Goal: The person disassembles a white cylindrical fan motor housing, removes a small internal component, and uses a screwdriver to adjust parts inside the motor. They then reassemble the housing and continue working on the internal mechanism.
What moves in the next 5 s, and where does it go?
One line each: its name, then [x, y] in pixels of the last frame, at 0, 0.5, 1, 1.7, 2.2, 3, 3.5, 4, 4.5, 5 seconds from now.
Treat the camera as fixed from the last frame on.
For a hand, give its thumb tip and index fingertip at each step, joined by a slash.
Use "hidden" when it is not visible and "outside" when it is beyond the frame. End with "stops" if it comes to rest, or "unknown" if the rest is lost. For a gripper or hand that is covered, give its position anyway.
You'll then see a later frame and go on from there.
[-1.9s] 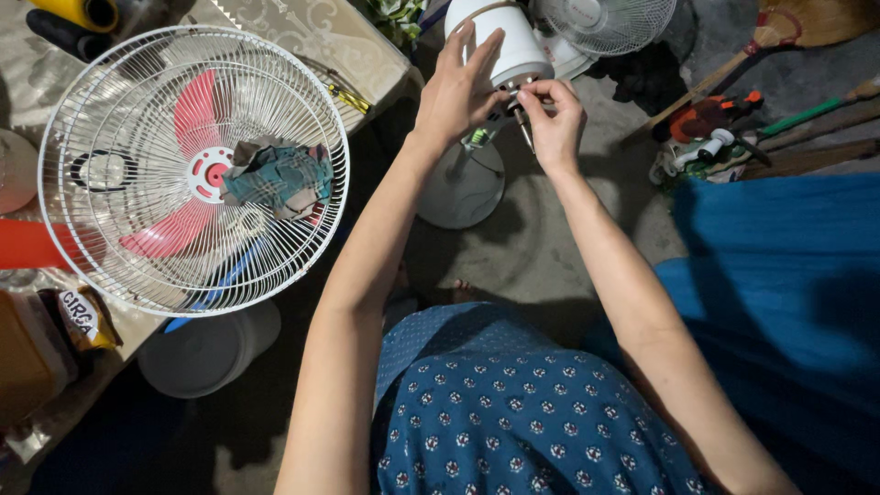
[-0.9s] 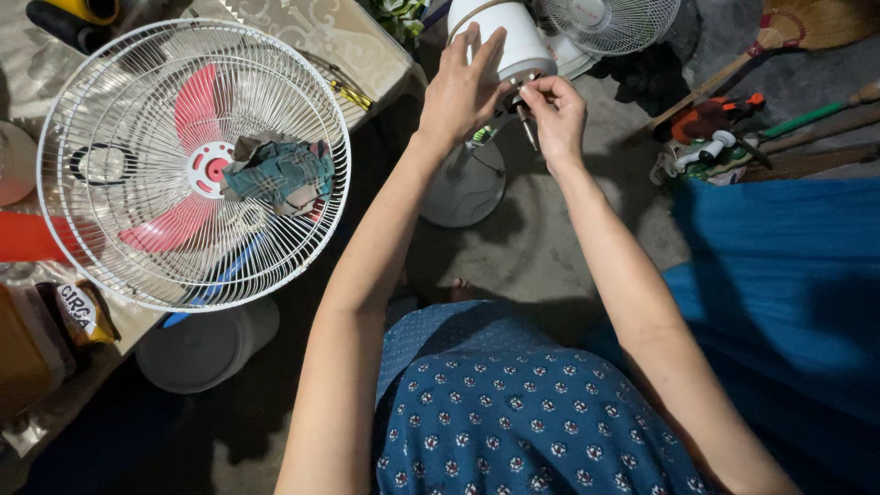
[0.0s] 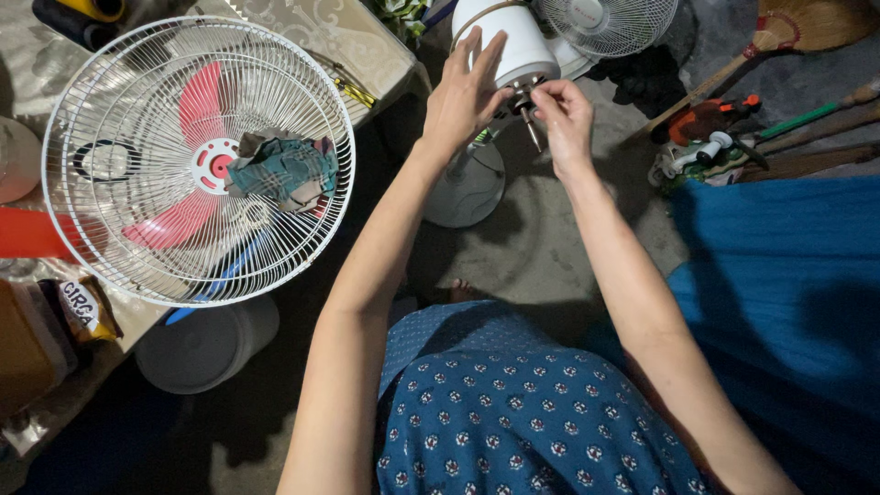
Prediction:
white fan motor housing: [505, 34] [497, 51] [497, 51] [501, 42] stops
round vented motor cover: [525, 80] [514, 92] [514, 92] [516, 88] [518, 95] [519, 93] [519, 89] [516, 89] [517, 95] [517, 87]
small metal screw: [529, 89] [528, 122] [524, 130] hidden hidden hidden hidden hidden hidden hidden
left hand: [508, 95]/[499, 32] [515, 138]/[518, 112] [520, 144]/[524, 124] [495, 124]/[491, 119] [498, 123]/[491, 117] [501, 124]/[494, 118] [496, 109]/[490, 99] [490, 102]/[481, 95] stops
right hand: [538, 92]/[538, 92] [529, 122]/[528, 119] [529, 133]/[526, 133] [540, 89]/[556, 50] [544, 78]/[557, 61] [544, 76]/[556, 59] stops

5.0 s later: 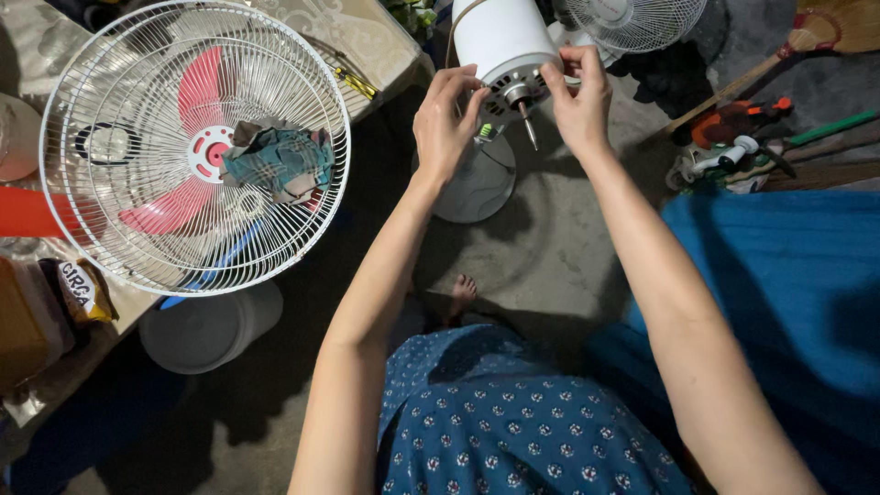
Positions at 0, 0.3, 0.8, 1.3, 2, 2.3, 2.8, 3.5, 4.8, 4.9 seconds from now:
white fan motor housing: [503, 33] [505, 43] [505, 43] [505, 43] [528, 19] [533, 18] [538, 5] outside outside outside
round vented motor cover: [517, 83] [524, 76] [529, 97] [529, 97] [530, 77] [533, 78] [540, 69] [537, 54] [534, 47] [533, 48]
small metal screw: hidden hidden [497, 187] hidden hidden hidden hidden [550, 57] [538, 42] [536, 45]
left hand: [486, 92]/[477, 86] [490, 109]/[484, 99] [491, 200]/[486, 190] [497, 135]/[474, 83] [499, 76]/[476, 66] [500, 75]/[480, 60] [524, 68]/[488, 15] [530, 49]/outside [533, 36]/outside [531, 37]/outside
right hand: [544, 66]/[561, 59] [558, 83]/[573, 62] [504, 189]/[505, 187] [607, 120]/[603, 118] [592, 67]/[586, 73] [593, 72]/[589, 77] [603, 67]/[599, 72] [551, 60]/[560, 52] [540, 48]/[549, 41] [541, 50]/[551, 43]

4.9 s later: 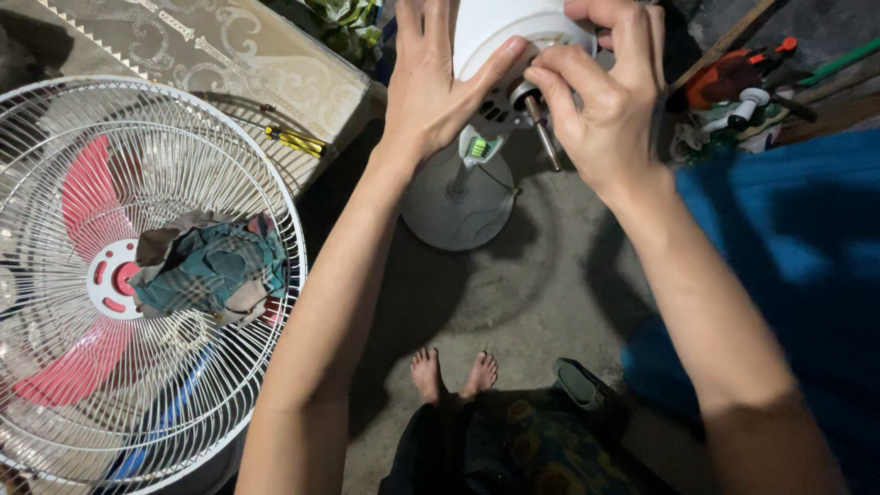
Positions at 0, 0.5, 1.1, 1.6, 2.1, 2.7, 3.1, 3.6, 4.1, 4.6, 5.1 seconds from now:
white fan motor housing: [509, 11] [507, 14] [512, 12] [518, 3] stops
left hand: [514, 51]/outside [509, 78]/outside [517, 77]/outside [520, 62]/outside [519, 55]/outside [521, 57]/outside [518, 55]/outside [516, 54]/outside [520, 61]/outside stops

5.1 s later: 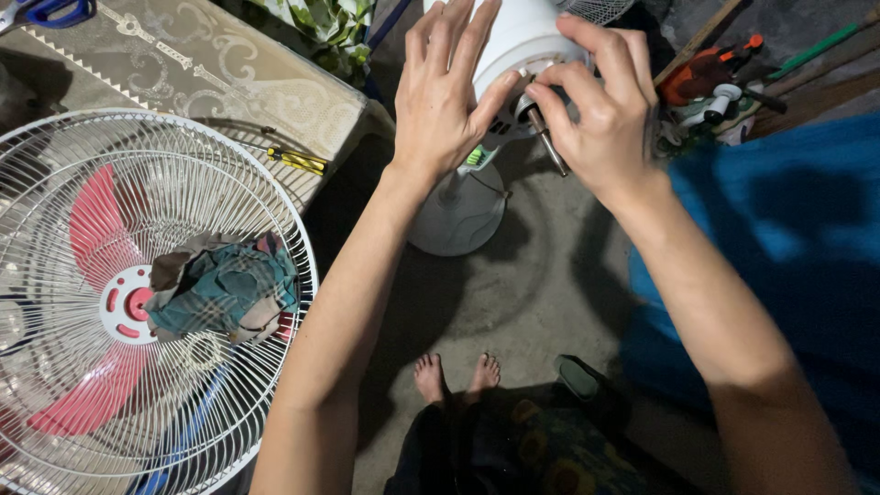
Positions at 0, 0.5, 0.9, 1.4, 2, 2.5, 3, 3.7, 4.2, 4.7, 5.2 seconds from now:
white fan motor housing: [518, 25] [518, 25] [519, 22] [523, 13] [493, 15] [496, 13] [495, 13] [497, 14] [506, 34] [516, 58] [520, 63]
round vented motor cover: [529, 91] [535, 93] [542, 91] [546, 85] [529, 92] [526, 89] [524, 87] [526, 91] [539, 104] [548, 129] [551, 132]
small metal screw: [529, 84] [536, 87] [545, 84] [545, 76] [539, 83] [535, 79] [534, 81] [525, 86] [593, 89] [626, 111] [640, 111]
left hand: [518, 77]/[492, 1] [513, 101]/[496, 15] [525, 99]/[506, 12] [522, 94]/[508, 8] [488, 117]/[462, 74] [486, 115]/[461, 70] [487, 113]/[460, 68] [506, 104]/[501, 18] [516, 121]/[493, 45] [522, 144]/[491, 89] [523, 147]/[492, 96]
right hand: [537, 90]/[551, 81] [545, 94]/[554, 86] [551, 88]/[564, 83] [548, 83]/[567, 75] [541, 90]/[556, 82] [538, 84]/[556, 80] [535, 85]/[554, 81] [527, 94]/[542, 88] [596, 99]/[604, 93] [637, 113]/[642, 116] [653, 111]/[654, 99]

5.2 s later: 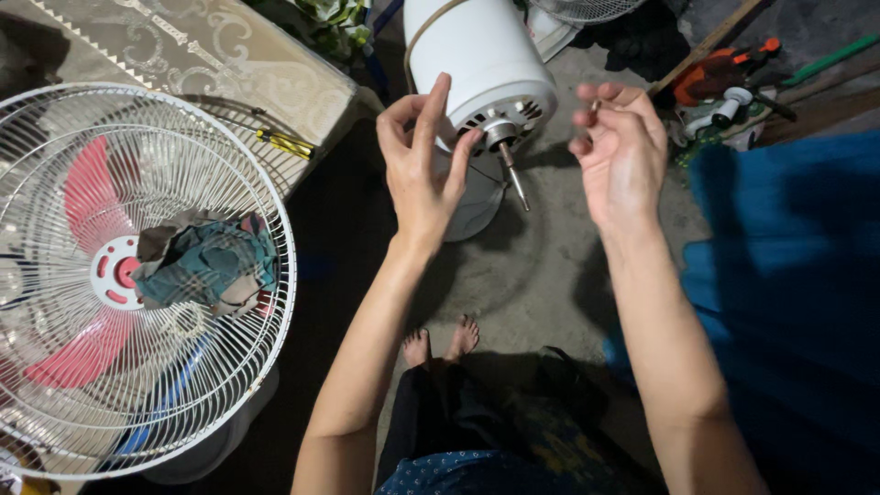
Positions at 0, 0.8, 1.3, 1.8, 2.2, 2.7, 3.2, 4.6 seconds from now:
round vented motor cover: [500, 120] [513, 117] [525, 130] [529, 146] [524, 135] [512, 116] [506, 115] [499, 117]
left hand: [477, 133]/[442, 80] [476, 144]/[450, 113] [480, 160]/[464, 130] [487, 173]/[474, 150] [479, 165]/[463, 137] [470, 141]/[448, 110] [463, 141]/[443, 111] [461, 112]/[444, 91]
right hand: [608, 107]/[608, 95] [549, 126]/[567, 107] [560, 140]/[576, 111] [565, 151]/[587, 113] [560, 144]/[577, 113] [557, 113]/[573, 90] [550, 113]/[571, 88] [554, 91]/[592, 131]

